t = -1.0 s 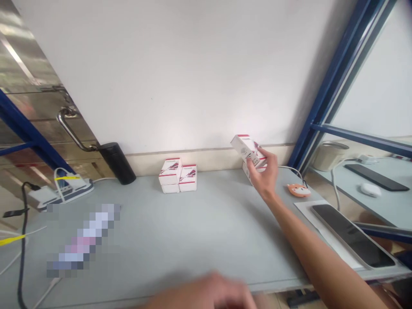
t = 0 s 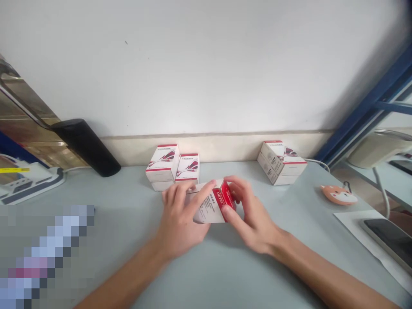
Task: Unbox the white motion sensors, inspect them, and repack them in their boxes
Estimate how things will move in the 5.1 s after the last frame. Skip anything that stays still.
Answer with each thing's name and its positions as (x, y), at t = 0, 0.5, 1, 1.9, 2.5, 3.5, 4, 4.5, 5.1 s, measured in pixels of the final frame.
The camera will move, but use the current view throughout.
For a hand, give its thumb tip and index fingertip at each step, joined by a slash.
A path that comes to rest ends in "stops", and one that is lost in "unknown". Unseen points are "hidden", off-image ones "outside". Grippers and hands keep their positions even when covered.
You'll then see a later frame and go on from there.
white and red cardboard box: (209, 203) (211, 202) (206, 196) (210, 197) (210, 200) (188, 214) stops
white motion sensor: hidden hidden hidden (233, 186) (237, 182) (229, 209) (217, 212) (222, 220) (225, 217)
clear plastic bag: hidden hidden hidden (237, 205) (244, 193) (247, 238) (250, 202) hidden hidden
left hand: (205, 205)/(213, 186) (212, 207)/(212, 182) (208, 203)/(207, 180) (214, 208)/(213, 188) (209, 209)/(210, 191) (216, 202)/(223, 190) (207, 197)/(229, 198) (212, 208)/(228, 191) (218, 209)/(231, 194)
right hand: (223, 210)/(223, 183) (240, 194)/(228, 178) (245, 192)/(228, 190) (236, 188)/(234, 186) (243, 172)/(248, 167) (264, 161)/(257, 165) (240, 184)/(237, 172) (238, 182)/(235, 196) (246, 175)/(248, 185)

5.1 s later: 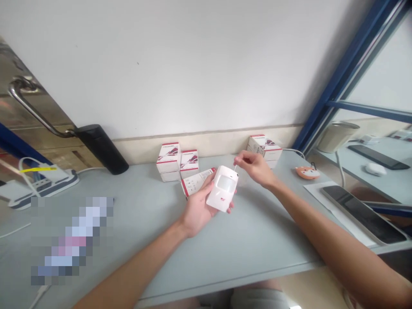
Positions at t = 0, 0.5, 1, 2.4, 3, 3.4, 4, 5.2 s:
white motion sensor: (222, 189) (227, 195) (228, 198) (215, 190) (203, 178) (211, 185) (212, 187) (206, 180)
clear plastic bag: hidden (245, 178) (245, 178) (245, 178) (245, 178) (237, 159) (236, 161) (214, 159)
left hand: (217, 180)/(225, 172) (221, 184)/(236, 179) (222, 186)/(238, 192) (207, 183)/(221, 177) (196, 173)/(211, 170) (203, 179)/(219, 177) (205, 180)/(222, 176) (199, 174)/(205, 166)
right hand: (235, 158)/(238, 167) (275, 133)/(272, 141) unknown

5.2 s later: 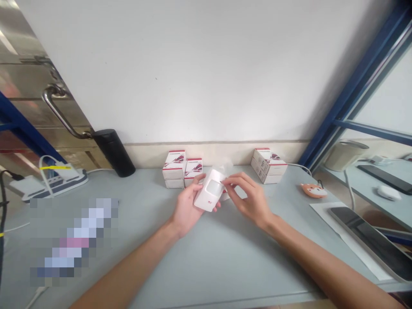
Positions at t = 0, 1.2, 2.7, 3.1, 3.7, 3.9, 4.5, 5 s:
white motion sensor: (210, 191) (232, 197) (234, 199) (232, 198) (234, 207) (236, 204) (233, 203) (215, 182)
clear plastic bag: (220, 173) (236, 187) (235, 195) (233, 196) (235, 199) (236, 199) (234, 200) (218, 184)
left hand: (204, 184)/(209, 177) (232, 209)/(227, 198) (231, 209)/(228, 199) (234, 207)/(230, 192) (225, 199)/(229, 187) (233, 209)/(231, 187) (242, 223)/(237, 201) (218, 184)/(222, 182)
right hand: (229, 188)/(223, 188) (240, 201)/(231, 194) (244, 214)/(235, 198) (238, 216)/(234, 207) (243, 187)/(240, 183) (243, 184)/(246, 186) (241, 229)/(227, 204) (237, 195)/(243, 203)

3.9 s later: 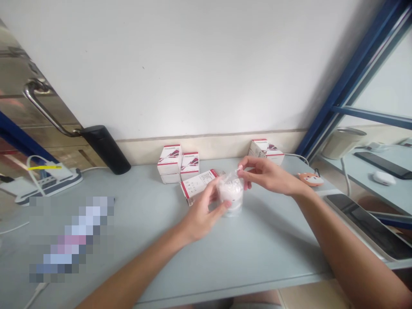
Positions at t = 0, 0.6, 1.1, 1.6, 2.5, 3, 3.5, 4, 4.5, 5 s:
white and red cardboard box: (198, 185) (198, 185) (198, 185) (198, 185) (198, 185) (198, 185) (198, 185) (198, 185) (198, 185) (211, 186)
white motion sensor: (231, 196) (229, 196) (210, 176) (206, 175) (209, 174) (209, 173) (216, 175) (211, 174) (210, 181) (232, 167)
clear plastic bag: (230, 191) (229, 192) (211, 176) (209, 174) (211, 175) (211, 173) (216, 176) (213, 174) (210, 178) (232, 165)
left hand: (229, 201)/(226, 179) (238, 214)/(233, 193) (212, 177)/(217, 175) (204, 172)/(209, 164) (218, 190)/(200, 156) (210, 176)/(199, 168) (201, 176)/(209, 166) (193, 162)/(206, 180) (191, 164)/(199, 174) (206, 197)/(215, 186)
right hand: (238, 176)/(241, 178) (237, 220)/(223, 197) (232, 187)/(239, 195) (226, 174)/(222, 163) (229, 177)/(231, 172) (232, 169)/(231, 173) (232, 164)/(235, 172) (230, 172)/(234, 175) (216, 204)/(207, 171) (230, 178)/(232, 160)

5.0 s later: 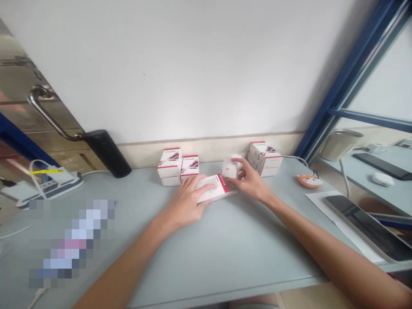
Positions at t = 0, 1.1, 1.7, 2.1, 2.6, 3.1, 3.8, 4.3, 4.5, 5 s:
white and red cardboard box: (211, 188) (206, 185) (205, 191) (202, 186) (203, 185) (212, 197) (212, 199) (208, 198) (209, 200) (210, 204)
white motion sensor: (232, 169) (225, 165) (216, 167) (210, 166) (207, 175) hidden hidden hidden hidden hidden
clear plastic bag: (232, 167) (227, 159) (218, 163) (211, 162) (207, 173) hidden hidden hidden hidden hidden
left hand: (206, 199)/(215, 189) (210, 195)/(206, 167) (213, 196)/(211, 173) (211, 191)/(211, 174) (210, 192)/(208, 179) (224, 204)/(200, 168) (225, 203)/(216, 186) (224, 204)/(205, 185) (215, 194)/(211, 181) (202, 188)/(211, 187)
right hand: (230, 180)/(232, 163) (224, 182)/(221, 167) (227, 181)/(217, 167) (225, 184)/(221, 158) (222, 185)/(215, 174) (222, 180)/(224, 158) (227, 174)/(227, 167) (223, 187)/(219, 183) (224, 189)/(220, 190) (222, 194)/(219, 194)

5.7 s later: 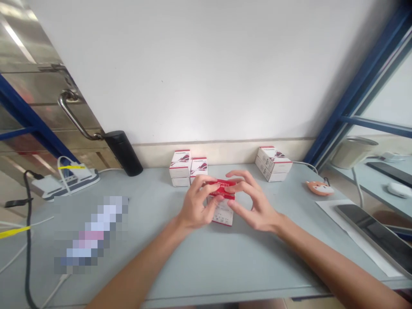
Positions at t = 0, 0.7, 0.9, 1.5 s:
white and red cardboard box: (221, 203) (200, 164) (197, 160) (199, 160)
left hand: (219, 194)/(220, 190) (177, 168)/(172, 162) (176, 168)/(172, 162) (196, 177)/(193, 166)
right hand: (229, 204)/(225, 193) (203, 182)/(198, 170) (193, 176)/(191, 164) (267, 162)/(277, 151)

